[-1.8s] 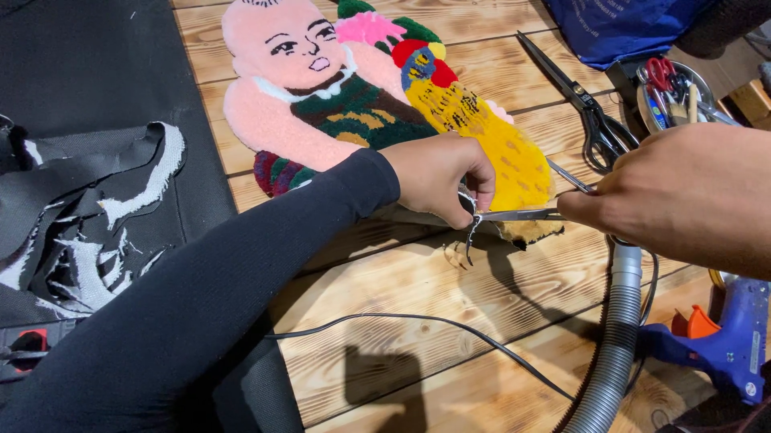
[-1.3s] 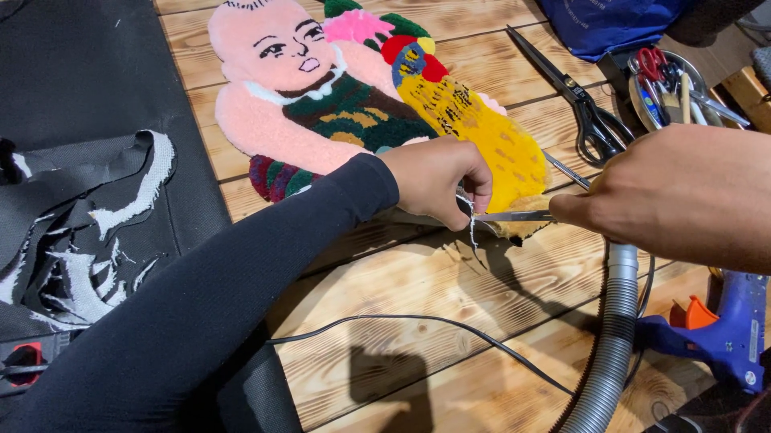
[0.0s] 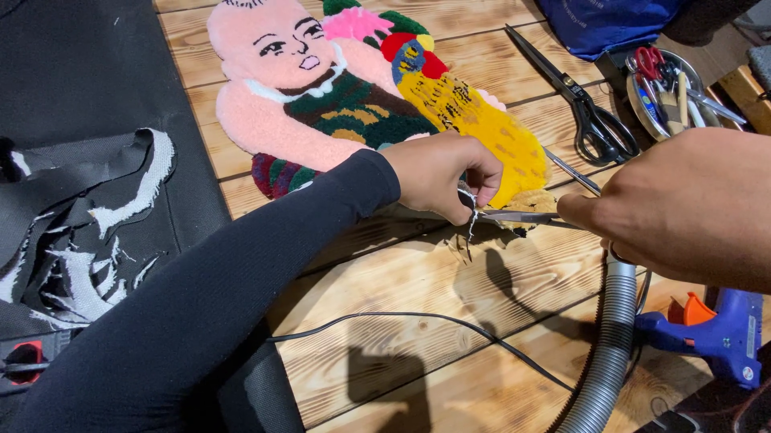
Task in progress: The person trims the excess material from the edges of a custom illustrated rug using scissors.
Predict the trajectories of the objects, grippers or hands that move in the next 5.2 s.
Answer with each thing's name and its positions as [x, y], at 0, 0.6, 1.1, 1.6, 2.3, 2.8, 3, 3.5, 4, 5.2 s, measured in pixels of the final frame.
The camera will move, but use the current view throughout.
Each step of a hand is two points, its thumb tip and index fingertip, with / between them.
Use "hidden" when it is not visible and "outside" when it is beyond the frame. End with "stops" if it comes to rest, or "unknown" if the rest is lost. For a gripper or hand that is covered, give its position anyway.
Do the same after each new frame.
tufted rug with baby and rooster design: [367, 121] [369, 121] [369, 120] [368, 119] [367, 120] [368, 120] [369, 119] [381, 120] [390, 127] [385, 120]
slim silver scissors: [534, 218] [534, 218] [535, 217] [531, 218] [532, 213] [533, 215] [531, 213] [588, 236] [552, 190] [506, 168]
left hand: [466, 221]/[475, 201] [467, 219]/[475, 198] [468, 219]/[475, 198] [468, 217]/[475, 197] [467, 219]/[476, 205] [467, 220]/[480, 205] [466, 219]/[478, 204] [467, 205]/[467, 184] [455, 237]/[456, 229] [422, 239]/[433, 207]
right hand: [612, 237]/[612, 215] [608, 242]/[607, 214] [610, 232]/[608, 209] [606, 238]/[595, 213] [605, 248]/[584, 206] [607, 246]/[594, 206] [610, 244]/[596, 207] [620, 286]/[638, 266] [492, 235]/[509, 209] [467, 218]/[466, 204]

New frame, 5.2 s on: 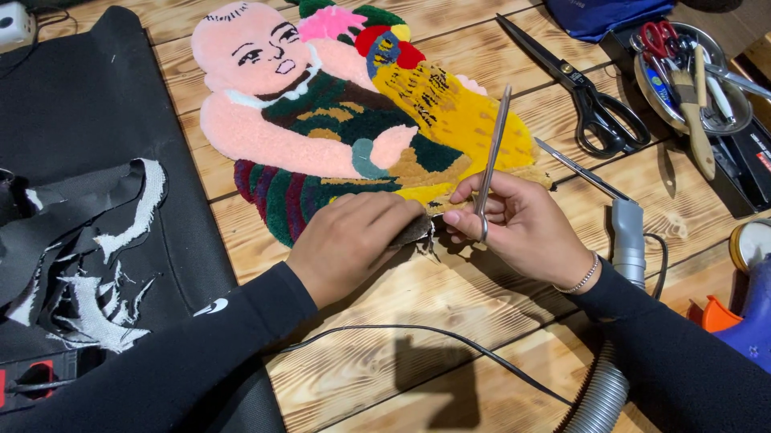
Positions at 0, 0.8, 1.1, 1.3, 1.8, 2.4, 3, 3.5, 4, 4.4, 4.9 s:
tufted rug with baby and rooster design: [359, 130] [335, 133] [336, 133] [341, 136] [338, 129] [344, 130] [337, 125] [336, 125] [337, 124] [345, 114] [364, 106]
slim silver scissors: [492, 166] [504, 198] [510, 114] [479, 115] [490, 109] [525, 147] [521, 159] [520, 156] [522, 152] [521, 154] [512, 153]
left hand: [408, 244]/[415, 212] [397, 177]/[412, 128] [421, 156]/[430, 123] [440, 152]/[449, 120] [448, 149]/[458, 119] [445, 148]/[463, 123] [431, 152]/[445, 126] [432, 153]/[447, 128] [434, 163]/[457, 127] [439, 172]/[450, 132] [430, 171]/[445, 132]
right hand: [454, 219]/[454, 205] [539, 246]/[541, 202] [493, 173]/[505, 143] [473, 154]/[484, 129] [483, 152]/[492, 124] [541, 200]/[548, 159] [566, 191]/[565, 158] [568, 195]/[561, 149] [592, 178]/[581, 140] [593, 175]/[571, 136] [567, 167]/[563, 139]

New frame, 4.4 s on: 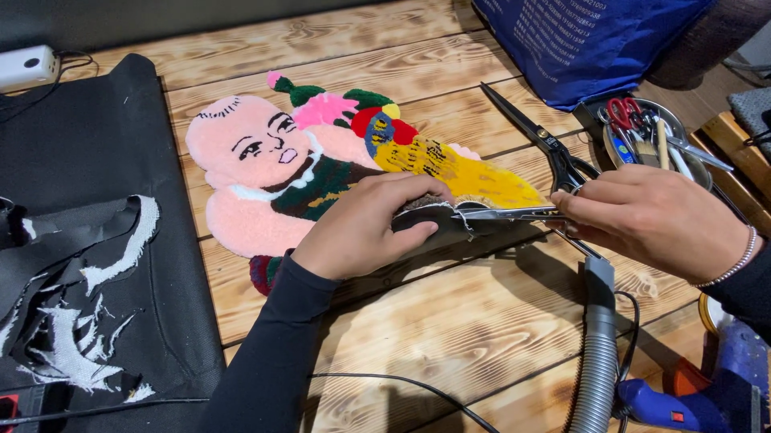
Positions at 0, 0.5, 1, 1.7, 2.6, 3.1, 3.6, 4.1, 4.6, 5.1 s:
tufted rug with baby and rooster design: [349, 174] [366, 171] [367, 168] [374, 163] [370, 162] stops
slim silver scissors: [512, 214] [503, 213] [495, 217] [480, 217] [482, 219] [468, 213] [466, 211] [458, 215] [468, 211] [464, 213]
left hand: [433, 231]/[444, 195] [424, 231]/[439, 197] [418, 239]/[449, 205] [420, 244]/[440, 205] [409, 237]/[426, 202] [401, 231]/[416, 200] [405, 224]/[410, 198] [403, 219]/[407, 194] [404, 218]/[407, 192] [405, 220]/[412, 196]
right hand: [579, 239]/[558, 201] [555, 230]/[550, 204] [530, 229]/[530, 210] [507, 230]/[515, 215] [509, 236]/[512, 213] [500, 228]/[505, 209] [503, 223]/[507, 209] [494, 239]/[504, 215] [491, 231]/[509, 218] [500, 232]/[504, 214]

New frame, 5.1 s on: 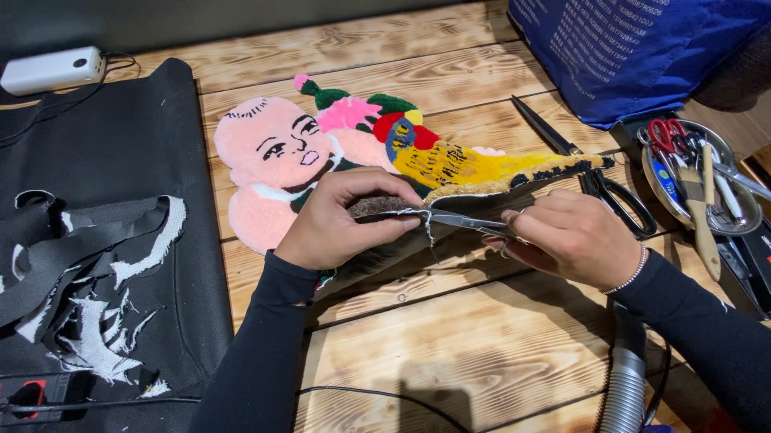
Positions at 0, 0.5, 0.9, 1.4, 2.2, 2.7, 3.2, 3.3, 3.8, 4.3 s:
right hand: [510, 244]/[514, 226] [517, 246]/[521, 229] [517, 241]/[523, 228] [514, 248]/[524, 231] [516, 245]/[522, 230] [505, 261]/[522, 238] [509, 252]/[517, 234] stops

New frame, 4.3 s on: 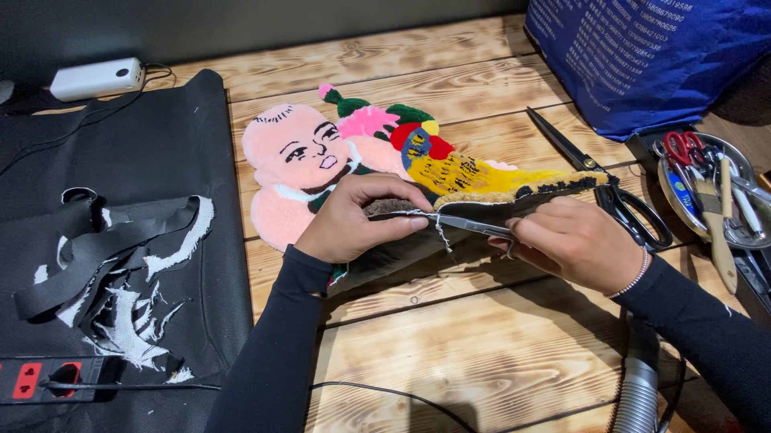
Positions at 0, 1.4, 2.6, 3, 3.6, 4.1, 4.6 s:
right hand: [515, 251]/[524, 237] [511, 244]/[528, 235] [521, 243]/[531, 232] [522, 240]/[534, 228] [530, 234]/[533, 222] [519, 247]/[531, 233] [525, 241]/[532, 229]

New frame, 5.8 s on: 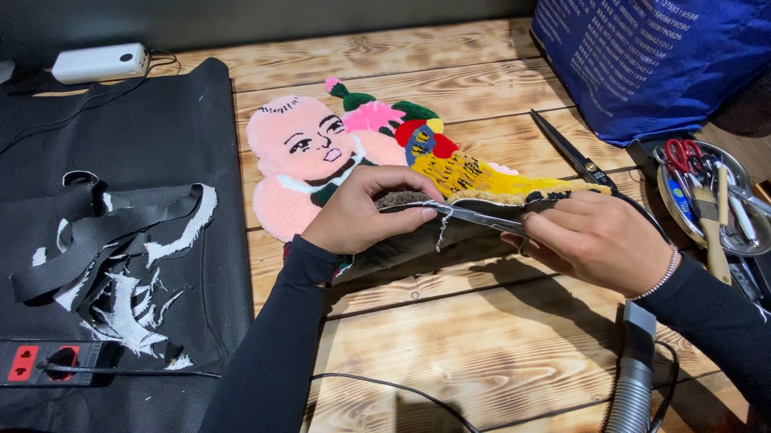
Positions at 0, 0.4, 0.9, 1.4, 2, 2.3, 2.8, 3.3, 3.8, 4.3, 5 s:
slim silver scissors: [487, 221] [488, 220] [490, 217] [490, 219] [490, 216] [490, 217] [494, 221] [504, 220] [499, 218] [500, 214] [518, 222]
left hand: [430, 216]/[437, 201] [431, 218]/[438, 201] [430, 217]/[437, 200] [430, 215]/[437, 198] [428, 214]/[437, 198] [430, 215]/[439, 199] [429, 212]/[443, 196] [425, 211]/[446, 201] [432, 205]/[439, 183] [434, 206]/[438, 186] [429, 201]/[433, 182]
right hand: [531, 247]/[538, 233] [531, 248]/[540, 230] [539, 241]/[546, 228] [532, 245]/[544, 228] [529, 243]/[544, 230] [526, 244]/[547, 233] [525, 248]/[549, 234] [536, 248]/[549, 223] [528, 240]/[544, 225] [535, 244]/[543, 224] [551, 248]/[564, 228]

